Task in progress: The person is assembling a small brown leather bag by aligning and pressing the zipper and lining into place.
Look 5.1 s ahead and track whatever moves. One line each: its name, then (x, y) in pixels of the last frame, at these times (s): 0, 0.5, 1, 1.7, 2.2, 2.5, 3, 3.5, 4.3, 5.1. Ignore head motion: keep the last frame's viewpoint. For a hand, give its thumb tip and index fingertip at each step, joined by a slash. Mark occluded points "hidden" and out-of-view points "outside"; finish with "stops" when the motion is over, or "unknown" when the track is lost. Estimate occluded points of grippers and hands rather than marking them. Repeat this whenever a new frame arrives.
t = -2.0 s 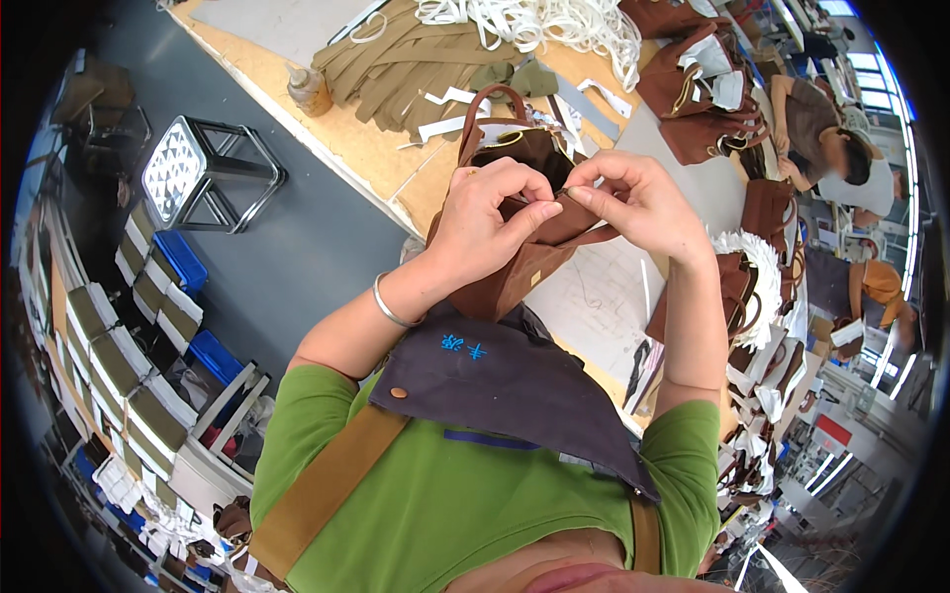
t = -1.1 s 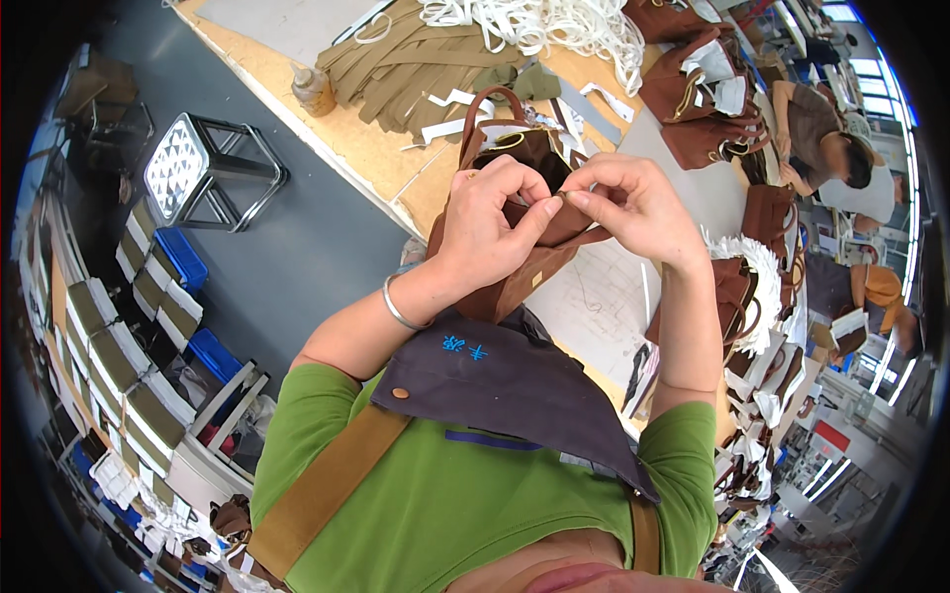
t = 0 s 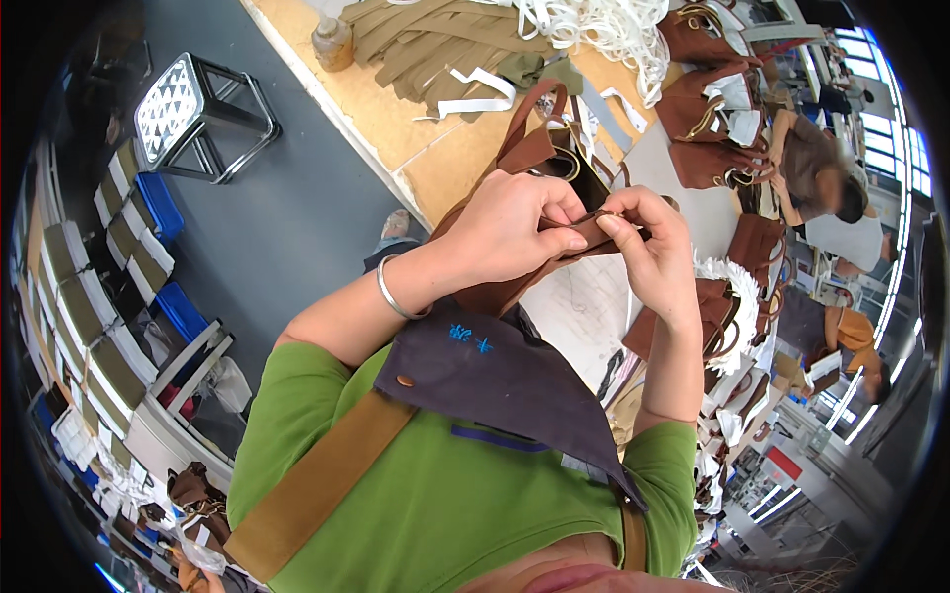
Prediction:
brown leather zipper bag: (546, 219) (547, 220) (549, 217) (546, 212) (534, 218) (530, 226) (537, 227) (537, 227) (553, 179) (542, 173)
left hand: (574, 241)/(569, 220) (580, 247)/(565, 233) (586, 241)/(587, 221) (590, 228)/(583, 216) (574, 234)/(571, 215) (555, 231)/(560, 217) (568, 243)/(564, 232) (548, 232)/(563, 227) (528, 226)/(557, 224) (503, 250)/(511, 242)
right hand: (602, 221)/(607, 216) (597, 217)/(602, 211) (599, 218)/(600, 214) (597, 215)/(599, 206) (592, 216)/(595, 209) (600, 220)/(604, 202) (591, 244)/(594, 226) (591, 246)/(597, 235) (595, 253)/(595, 240) (527, 240)/(528, 233)

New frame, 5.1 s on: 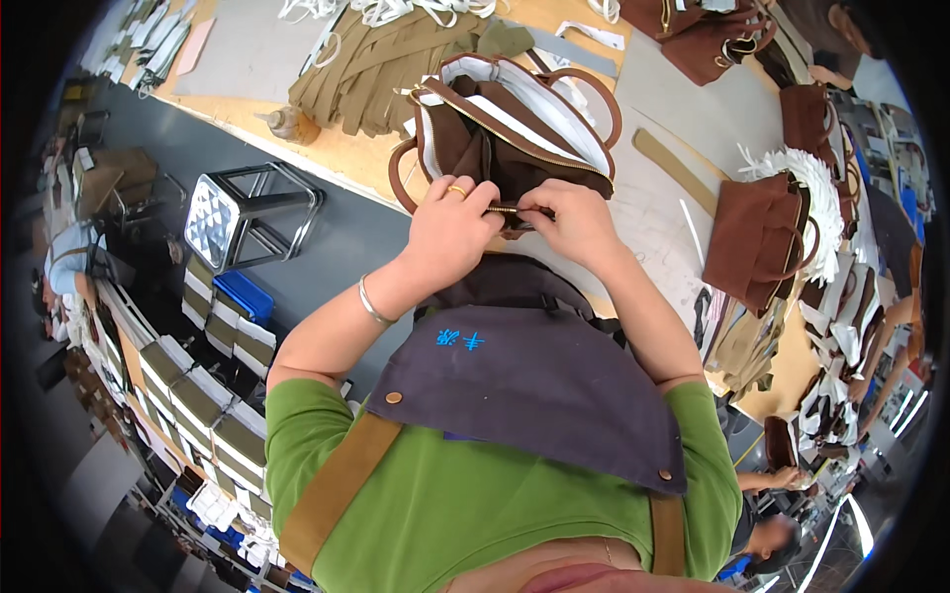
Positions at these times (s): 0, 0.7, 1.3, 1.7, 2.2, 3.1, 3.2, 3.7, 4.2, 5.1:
brown leather zipper bag: (508, 145) (532, 183) (532, 184) (532, 184) (527, 182) stops
left hand: (498, 236)/(501, 226) (507, 194)/(500, 177) (509, 196)/(499, 179) (510, 192)/(499, 178) (510, 197)/(505, 182) (515, 180)/(515, 170) (520, 178)/(517, 169) (525, 174)/(509, 166) (531, 175)/(512, 168) (514, 170)/(517, 166)
right hand: (530, 215)/(527, 208) (552, 200)/(541, 189) (555, 204)/(540, 197) (556, 207)/(540, 198) (545, 210)/(545, 209) (555, 184)/(552, 182) (555, 183)/(550, 178) (553, 185)/(548, 177) (550, 188)/(548, 179) (528, 206)/(544, 196)

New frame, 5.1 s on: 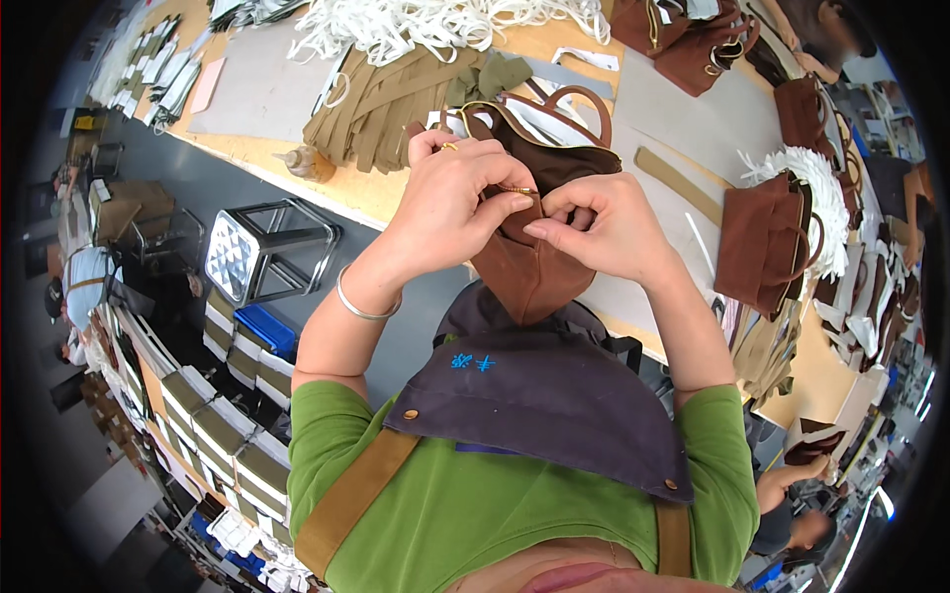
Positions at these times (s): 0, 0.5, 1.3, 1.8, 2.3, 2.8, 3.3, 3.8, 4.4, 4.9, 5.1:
brown leather zipper bag: (528, 208) (530, 209) (530, 204) (533, 201) (532, 215) (537, 223) (537, 227) (529, 228) stops
left hand: (518, 199)/(521, 195) (515, 204)/(516, 200) (515, 209)/(517, 203) (525, 202)/(522, 200) (539, 197)/(535, 195) (483, 175)/(487, 158) (531, 210)/(534, 201) (533, 223)/(539, 224) (519, 206)/(514, 202) (511, 214)/(509, 205) (500, 199)/(500, 186)
right hand: (533, 232)/(548, 222) (529, 239)/(549, 233) (520, 225)/(531, 219) (527, 215)/(534, 208) (562, 240)/(572, 198) (554, 240)/(571, 205) (582, 203)/(573, 200) (574, 206)/(562, 203) (585, 208)/(576, 203) (573, 207)/(567, 203) (579, 205)/(575, 198)

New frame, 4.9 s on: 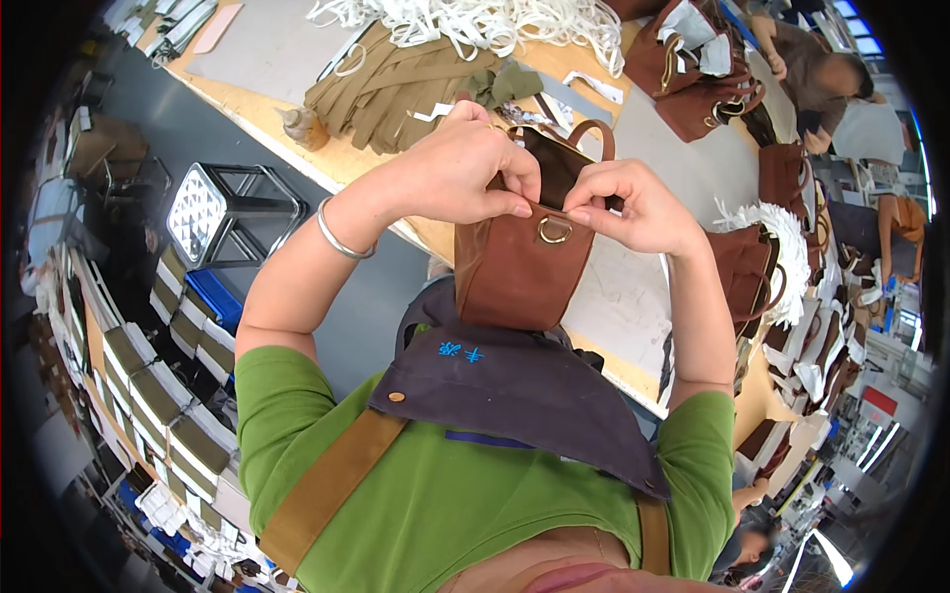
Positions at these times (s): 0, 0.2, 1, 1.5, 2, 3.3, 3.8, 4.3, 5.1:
brown leather zipper bag: (524, 227) (527, 225) (537, 236) (541, 237) (531, 230) (530, 229) (530, 227) (533, 226) (521, 227)
left hand: (518, 213)/(517, 204) (507, 198)/(511, 185) (520, 229)/(525, 211) (533, 223)/(539, 209) (533, 215)/(524, 206) (519, 215)/(515, 203) (516, 200)/(513, 198) (519, 200)/(515, 198) (460, 200)/(456, 163)
right hand: (576, 218)/(571, 213) (581, 217)/(579, 211) (556, 241)/(561, 234) (551, 241)/(564, 226) (541, 234)/(558, 229) (531, 228)/(549, 214) (530, 223)/(543, 216) (527, 224)/(538, 225) (553, 230)/(570, 228)

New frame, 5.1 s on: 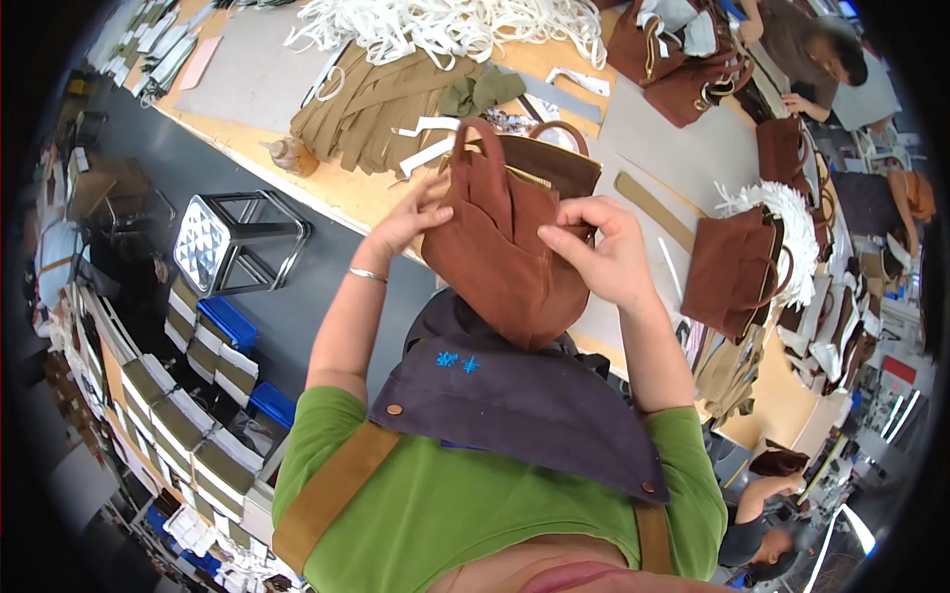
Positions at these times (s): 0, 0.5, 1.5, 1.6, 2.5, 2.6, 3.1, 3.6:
brown leather zipper bag: (512, 237) (506, 164) (520, 197) (522, 198) (524, 199) (523, 200) (517, 193) (504, 242)
left hand: (451, 214)/(446, 175) (474, 272)/(440, 217) (510, 266)/(491, 232) (501, 280)/(493, 238) (505, 244)/(516, 226) (504, 208)/(518, 189) (498, 273)/(504, 265) (516, 247)/(512, 231)
right hand: (540, 240)/(557, 237) (610, 169)/(610, 137) (542, 249)/(532, 237) (545, 250)/(536, 238) (543, 248)/(549, 240) (540, 249)/(548, 241) (514, 241)/(520, 231) (549, 224)/(547, 221)

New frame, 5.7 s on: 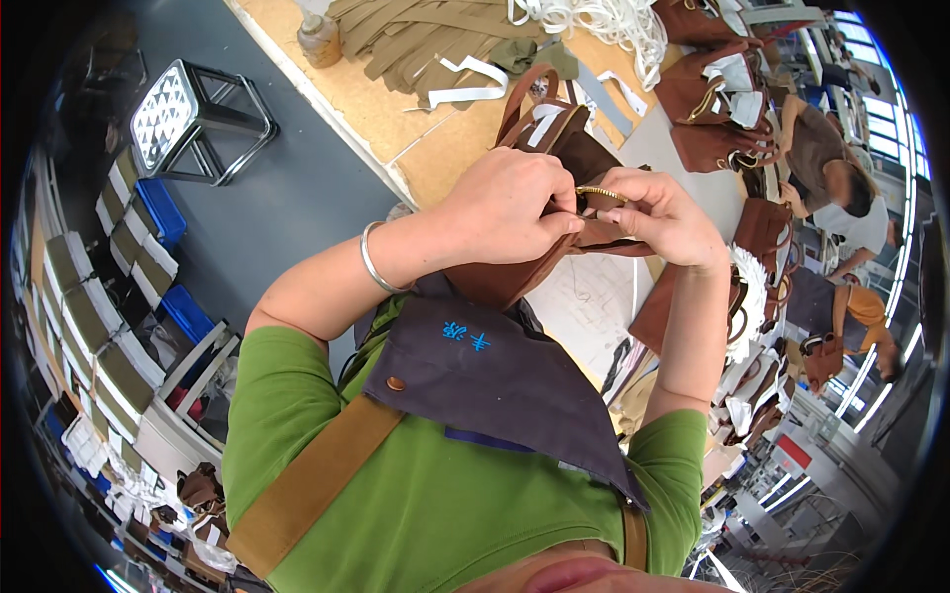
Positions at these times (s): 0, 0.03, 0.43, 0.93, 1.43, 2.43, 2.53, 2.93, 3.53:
left hand: (570, 222)/(554, 213) (571, 222)/(554, 213) (572, 222)/(554, 213) (571, 222)/(557, 213) (568, 228)/(568, 209) (585, 179)/(587, 173) (584, 174)/(587, 172) (584, 177)/(587, 173) (581, 183)/(581, 177)
right hand: (603, 220)/(600, 219) (603, 219)/(599, 218) (605, 210)/(590, 212) (592, 229)/(591, 218) (588, 227)/(587, 216) (605, 200)/(621, 190) (609, 202)/(618, 194) (605, 198)/(610, 192) (599, 198)/(607, 194)

